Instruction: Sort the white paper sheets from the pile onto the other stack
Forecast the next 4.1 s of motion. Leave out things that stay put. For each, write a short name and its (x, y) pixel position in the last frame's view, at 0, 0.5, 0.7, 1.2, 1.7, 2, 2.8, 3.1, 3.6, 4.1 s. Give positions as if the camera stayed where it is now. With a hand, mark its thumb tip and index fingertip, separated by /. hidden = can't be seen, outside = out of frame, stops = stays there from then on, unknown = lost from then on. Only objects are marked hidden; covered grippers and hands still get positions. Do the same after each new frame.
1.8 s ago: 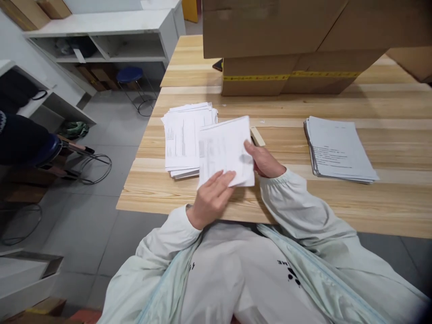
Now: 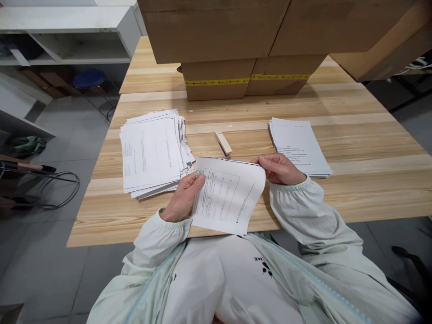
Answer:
white printed paper sheets: (228, 194) (230, 196) (228, 193) (228, 180) (219, 175) (217, 173) (253, 183) (249, 173) (248, 173) (251, 186)
left hand: (205, 176)/(211, 176) (207, 177)/(213, 178) (204, 174)/(211, 173) (189, 164)/(206, 159) (193, 166)/(204, 162) (194, 165)/(204, 160) (231, 183)/(215, 171) (232, 179)/(222, 174) (224, 176)/(219, 173) (232, 181)/(219, 157)
right hand: (258, 159)/(248, 170) (259, 162)/(246, 167) (253, 174)/(248, 155) (243, 176)/(236, 175) (272, 163)/(262, 171) (260, 167)/(254, 167) (252, 181)/(253, 180) (246, 179)/(251, 175) (243, 180)/(248, 171) (263, 173)/(262, 181)

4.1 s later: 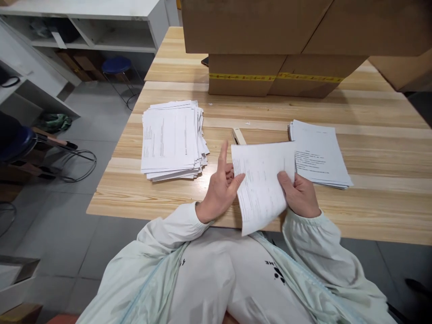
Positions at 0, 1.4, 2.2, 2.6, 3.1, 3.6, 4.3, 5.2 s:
white printed paper sheets: (263, 184) (254, 186) (264, 195) (282, 181) (326, 149) (314, 155) stops
left hand: (246, 175)/(236, 150) (238, 179)/(247, 172) (245, 188)/(254, 182) (254, 188)/(270, 180) (229, 163)/(230, 149) (211, 157)/(217, 151) (190, 168)/(185, 151) (176, 149)/(182, 151)
right hand: (278, 173)/(274, 181) (233, 134)/(234, 132) (243, 121)/(242, 120) (317, 194)/(311, 197) (355, 158)/(358, 156) (346, 155)/(346, 151) (192, 159)/(197, 157) (185, 150)/(186, 154)

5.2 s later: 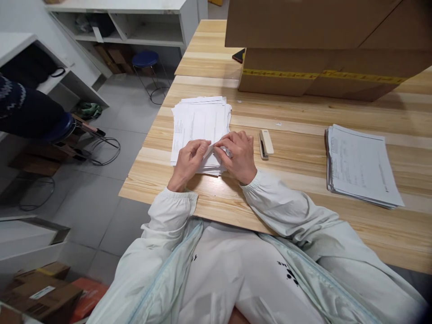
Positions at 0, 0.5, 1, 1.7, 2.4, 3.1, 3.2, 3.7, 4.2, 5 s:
white printed paper sheets: (200, 129) (199, 128) (199, 128) (199, 128) (198, 129) (197, 128) (198, 128) (185, 126) (180, 122) (154, 107)
left hand: (209, 144)/(212, 147) (214, 152)/(212, 147) (210, 148)/(213, 147) (205, 146)/(206, 152) (211, 149)/(209, 151) (211, 151)/(210, 153) (212, 152)/(210, 153) (165, 137)/(171, 144) (157, 141)/(162, 151) (173, 150)/(177, 149)
right hand: (215, 146)/(215, 150) (211, 147)/(216, 154) (211, 157)/(215, 153) (214, 154)/(215, 155) (209, 157)/(212, 157) (211, 154)/(212, 157) (212, 154)/(212, 157) (218, 157)/(219, 160) (216, 155)/(217, 148) (219, 146)/(212, 144)

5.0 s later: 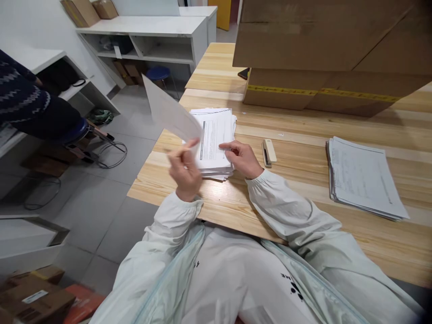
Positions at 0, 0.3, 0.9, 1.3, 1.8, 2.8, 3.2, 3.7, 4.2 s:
white printed paper sheets: (172, 114) (211, 133) (256, 168) (299, 182) (301, 184) (294, 210) (296, 200) (292, 194) (286, 205)
left hand: (186, 152)/(189, 152) (217, 156)/(219, 156) (221, 160)/(227, 157) (287, 182)/(286, 180) (289, 188)/(275, 177) unknown
right hand: (226, 152)/(219, 150) (224, 138)/(226, 153) (268, 183)/(272, 181) (299, 188)/(311, 184) (286, 187)/(293, 186) (313, 192)/(322, 209) (314, 182)/(323, 197) (334, 149)/(327, 154) (257, 134)/(255, 130)

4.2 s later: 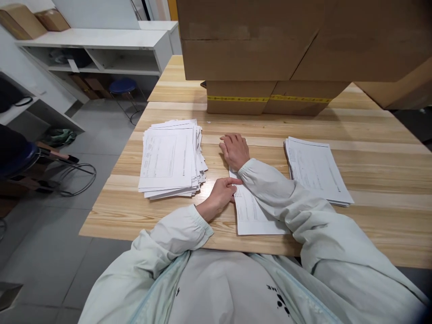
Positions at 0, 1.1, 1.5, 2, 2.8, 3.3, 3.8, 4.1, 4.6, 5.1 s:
white printed paper sheets: (255, 212) (326, 163) (317, 172) stops
white printed paper sheets: (168, 157) (168, 157) (168, 157) (168, 157) (168, 157) (168, 152) (165, 150) (160, 147) (160, 146) (159, 144)
left hand: (236, 190)/(244, 184) (234, 187)/(237, 176) (309, 184)/(306, 167) (289, 194)/(300, 177) (180, 185)/(179, 175) (175, 177)/(177, 179) (166, 162)/(173, 170) (178, 160)/(177, 167) (174, 159)/(175, 167) (176, 162)/(174, 169)
right hand: (221, 144)/(220, 140) (346, 175)/(346, 183) (372, 171)/(347, 174) (291, 180)/(285, 173) (193, 181)/(193, 177) (193, 181)/(193, 177) (186, 161)/(183, 160) (180, 167)/(177, 164) (174, 170)/(174, 164) (174, 172)/(172, 164)

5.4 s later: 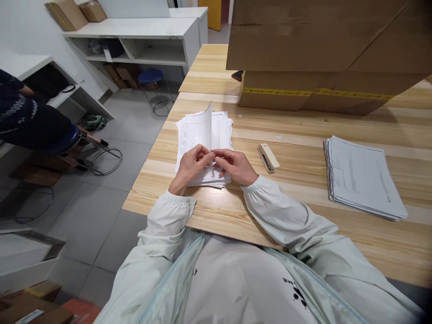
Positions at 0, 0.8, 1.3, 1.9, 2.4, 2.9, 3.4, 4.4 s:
white printed paper sheets: (196, 132) (195, 133) (197, 133) (199, 136) (234, 149) (264, 182) (277, 178) (300, 187)
left hand: (214, 154)/(209, 158) (212, 150)/(207, 158) (215, 159)/(208, 158) (211, 158)/(205, 160) (168, 153)/(171, 140) (229, 165)/(240, 165) (230, 161)/(241, 161) (273, 186)/(262, 180)
right hand: (212, 159)/(208, 154) (211, 167)/(206, 153) (212, 168)/(213, 139) (219, 148)/(218, 156) (247, 163)/(248, 168) (291, 184)/(286, 184) (303, 177)/(299, 184) (293, 189)/(300, 182)

